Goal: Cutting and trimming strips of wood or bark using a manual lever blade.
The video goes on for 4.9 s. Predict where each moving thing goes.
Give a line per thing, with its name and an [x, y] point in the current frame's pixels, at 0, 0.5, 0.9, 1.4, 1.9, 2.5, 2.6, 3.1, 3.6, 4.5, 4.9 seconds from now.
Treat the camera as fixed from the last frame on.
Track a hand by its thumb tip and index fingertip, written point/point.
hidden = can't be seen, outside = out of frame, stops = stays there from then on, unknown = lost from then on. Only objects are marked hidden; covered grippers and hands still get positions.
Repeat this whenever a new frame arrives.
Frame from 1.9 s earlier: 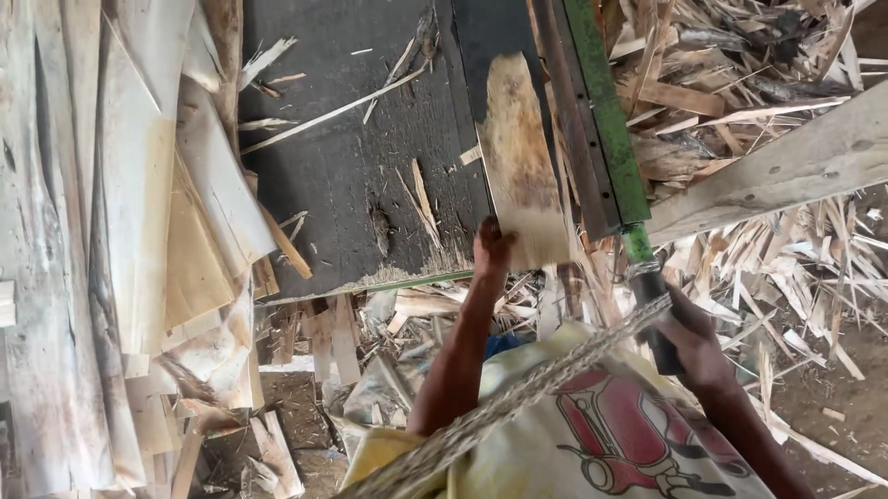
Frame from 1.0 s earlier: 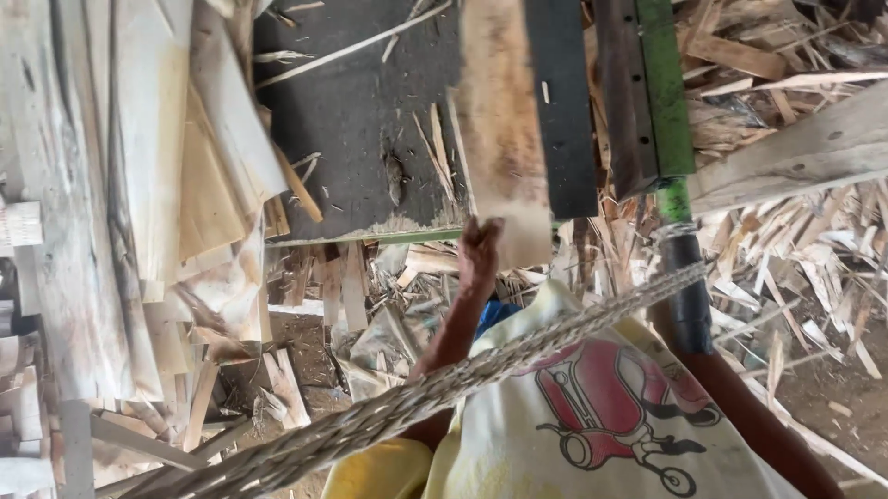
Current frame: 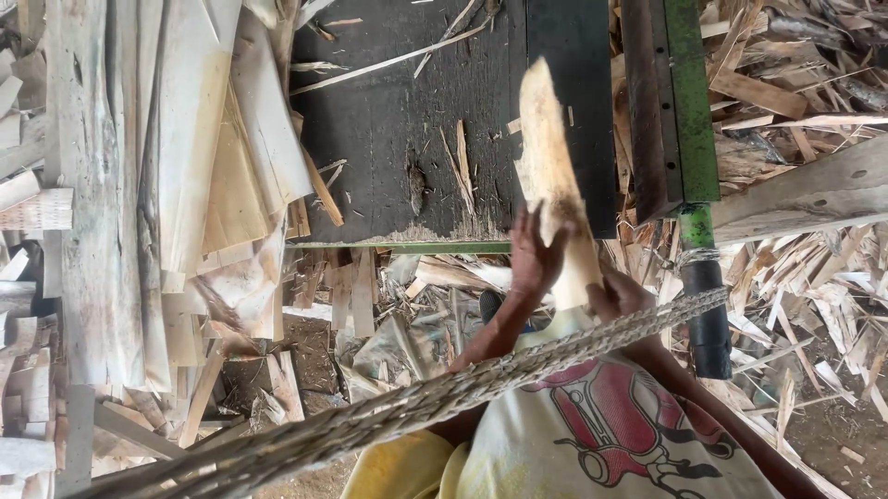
pale wood strip with brown stain: [555, 191] [560, 191] [581, 184] [584, 196] [594, 146] [595, 104] [596, 107] [595, 112] [563, 98] [516, 146] [516, 139]
green lever blade with black handle: [677, 118] [677, 118] [677, 118] [677, 118] [684, 119] [648, 110] [657, 102] [637, 122] [643, 97] [642, 111] [636, 114]
left hand: [561, 224]/[528, 196] [548, 226]/[551, 217] [568, 241]/[561, 216] [573, 254]/[555, 223] [573, 210]/[554, 163] [571, 169]/[562, 125] [571, 169]/[559, 124] [568, 173]/[559, 129] [575, 194]/[541, 149] [433, 155]/[453, 121] [438, 165]/[453, 130]
right hand: [587, 292]/[591, 269] [607, 288]/[620, 264] [599, 303]/[613, 280] [610, 286]/[611, 277] [697, 329]/[697, 275] [658, 305]/[681, 275] [673, 292]/[693, 265] [622, 299]/[639, 288] [649, 306]/[671, 285] [658, 304]/[677, 281] [643, 304]/[662, 288]

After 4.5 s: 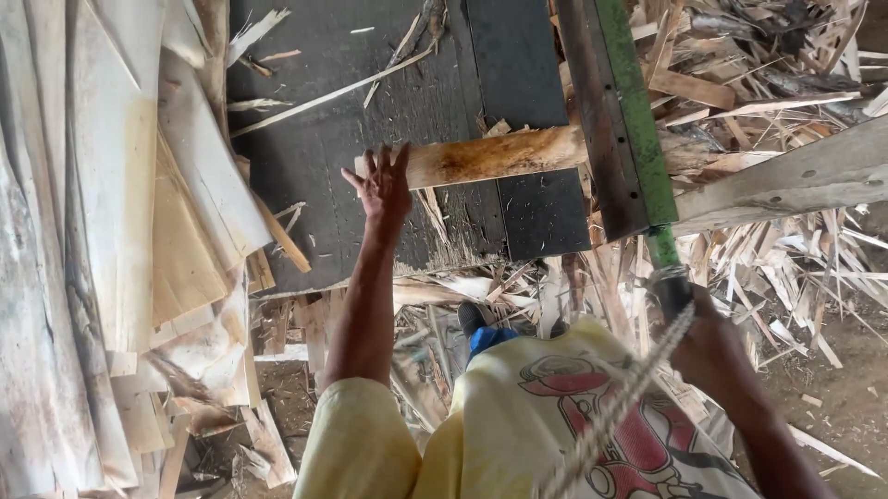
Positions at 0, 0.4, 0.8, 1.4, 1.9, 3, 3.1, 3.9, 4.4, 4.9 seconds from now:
pale wood strip with brown stain: [479, 159] [476, 151] [487, 160] [488, 160] [480, 150] [304, 309] [310, 294] hidden hidden hidden
green lever blade with black handle: [622, 128] [607, 121] [615, 115] [636, 103] [648, 100] hidden hidden [625, 52] stops
orange-brown veneer piece: hidden hidden hidden hidden hidden hidden hidden [653, 101] [627, 89] [641, 62]
left hand: [390, 181]/[406, 141] [398, 190]/[408, 149] [401, 213]/[408, 168] [472, 238]/[462, 215] [494, 260]/[486, 241] [335, 352]/[323, 350] [339, 331]/[349, 322] [554, 194]/[533, 170] [543, 196]/[524, 174] [547, 195]/[529, 173]
right hand: [660, 323]/[673, 293] [635, 310]/[650, 290] [629, 311]/[655, 292] [668, 314]/[683, 288] [667, 317]/[680, 294] unknown

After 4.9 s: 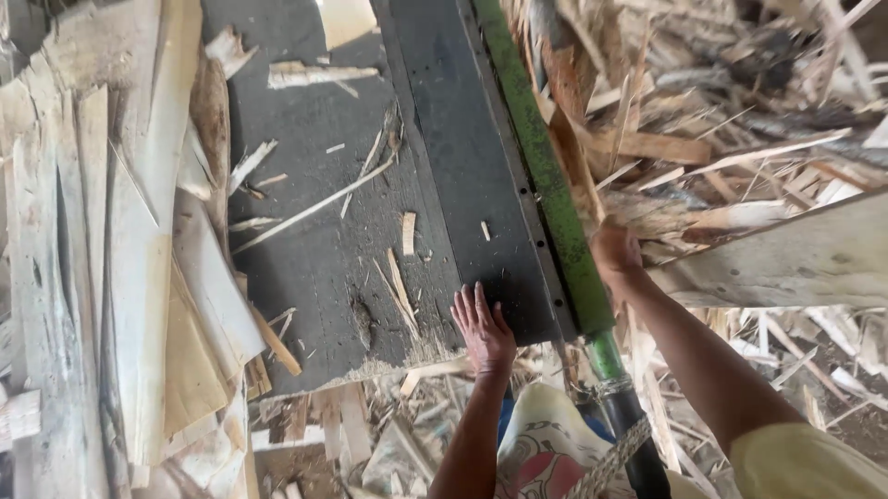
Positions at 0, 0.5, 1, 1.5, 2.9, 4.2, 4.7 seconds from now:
green lever blade with black handle: [534, 166] [534, 166] [534, 166] [544, 211] [549, 213] [553, 232] [540, 225]
orange-brown veneer piece: [576, 166] [590, 73] [406, 223] [494, 238] [491, 218] [436, 273] [413, 267]
left hand: [495, 303]/[475, 283] [478, 307]/[454, 282] [407, 267]/[407, 257] [488, 259]/[481, 248] [501, 256]/[486, 219] [481, 267]/[480, 269] [464, 263]/[454, 258]
right hand: [597, 243]/[602, 230] [682, 261]/[676, 237] [554, 327]/[551, 306] [601, 476]/[611, 412] [571, 415]/[586, 395] [588, 456]/[607, 418] [578, 425]/[596, 403]

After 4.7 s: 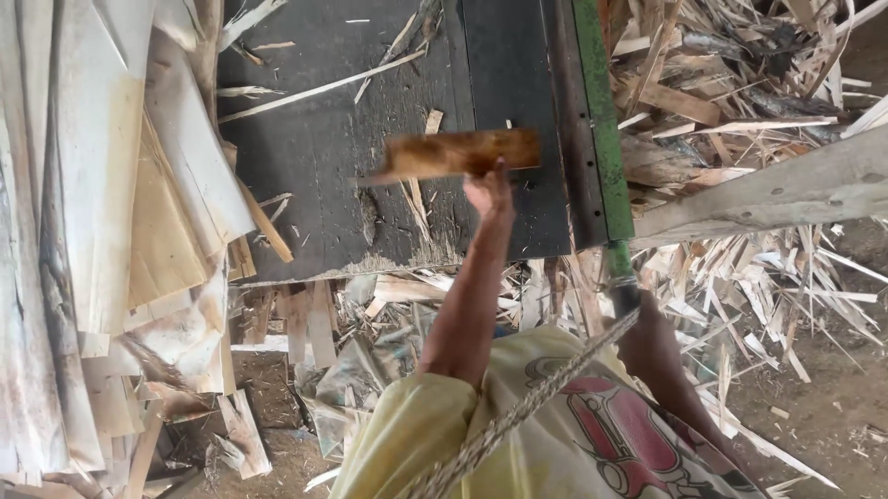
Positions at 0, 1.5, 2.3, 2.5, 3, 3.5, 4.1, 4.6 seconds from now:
green lever blade with black handle: [592, 132] [610, 139] hidden hidden hidden hidden hidden hidden
orange-brown veneer piece: [458, 154] [484, 190] [468, 319] [437, 380] hidden hidden hidden hidden
left hand: [505, 163]/[492, 159] [462, 208]/[464, 200] [451, 327]/[449, 316] [388, 352]/[380, 345] [315, 392]/[314, 381] [301, 324]/[293, 313] [155, 299]/[184, 291] [83, 412]/[59, 444]
right hand: [609, 319]/[626, 303] [619, 325]/[644, 310] [509, 360]/[506, 342] [466, 397]/[464, 391] [370, 406]/[365, 390] [423, 344]/[418, 329] [290, 291]/[288, 281] [163, 312]/[172, 308]

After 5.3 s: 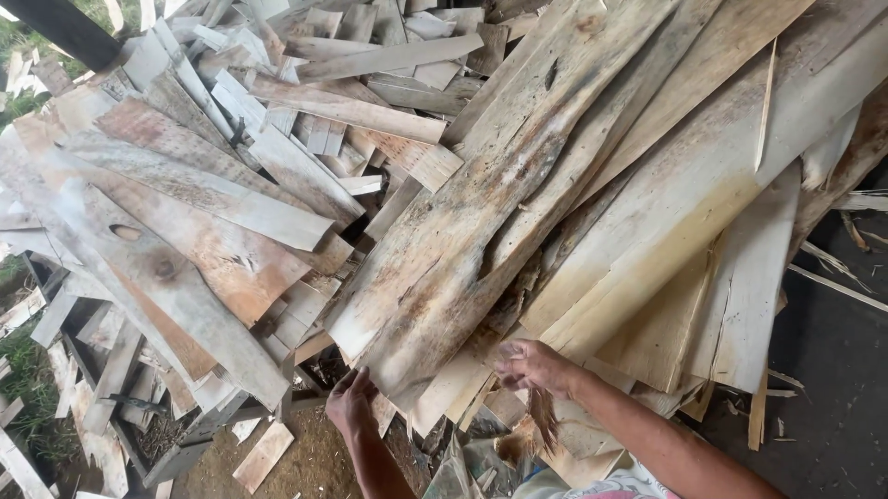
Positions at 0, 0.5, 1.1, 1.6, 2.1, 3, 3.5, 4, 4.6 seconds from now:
stack of long weathered veneer sheets: [499, 173] [499, 173] [521, 192] [515, 200] [518, 194] [567, 218] [593, 237] [646, 216] [639, 197]
left hand: [364, 369]/[360, 370] [377, 371]/[366, 380] [374, 365]/[365, 363] [412, 375]/[394, 375] [426, 369]/[393, 364] [408, 350]/[412, 366] [421, 387]/[432, 387] [470, 352]/[468, 353] [536, 406]/[532, 345]
right hand: [498, 365]/[497, 352] [486, 341]/[489, 323] [485, 306]/[509, 296] [519, 311]/[540, 293] [530, 327]/[545, 292] [574, 330]/[599, 315] [540, 459]/[555, 448] [603, 409]/[640, 409] [578, 421]/[624, 411]

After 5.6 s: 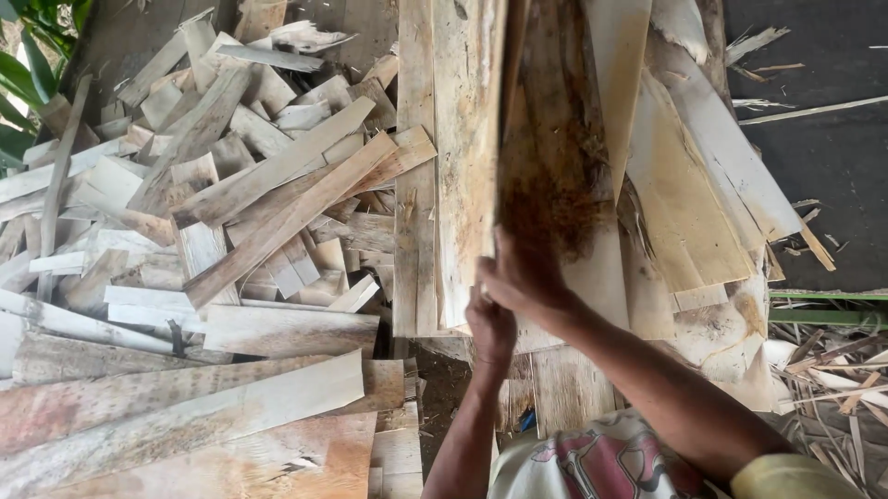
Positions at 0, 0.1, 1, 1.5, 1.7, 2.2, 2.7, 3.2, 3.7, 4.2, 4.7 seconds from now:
stack of long weathered veneer sheets: [472, 125] [464, 112] [497, 124] [462, 113] [453, 93] [467, 75] [504, 86] stops
wide pale veneer sheet with yellow edge: [617, 76] [617, 76] [617, 76] [553, 77] [538, 87] [619, 90] [659, 132] [715, 128] [797, 151] outside outside
left hand: [484, 292]/[495, 282] [455, 293]/[478, 290] [564, 324]/[519, 271] [472, 309]/[467, 271] [428, 283]/[408, 265] [444, 278]/[427, 259] [581, 333]/[557, 294] [699, 372]/[639, 301] [675, 317]/[654, 295] [785, 320]/[762, 316] outside
right hand: [481, 259]/[497, 256] [444, 259]/[461, 259] [558, 248]/[569, 229] [554, 213]/[569, 205] [551, 192]/[561, 192] [671, 218]/[665, 214] [716, 293]/[705, 286] [788, 268]/[773, 265] outside/[870, 296] outside outside

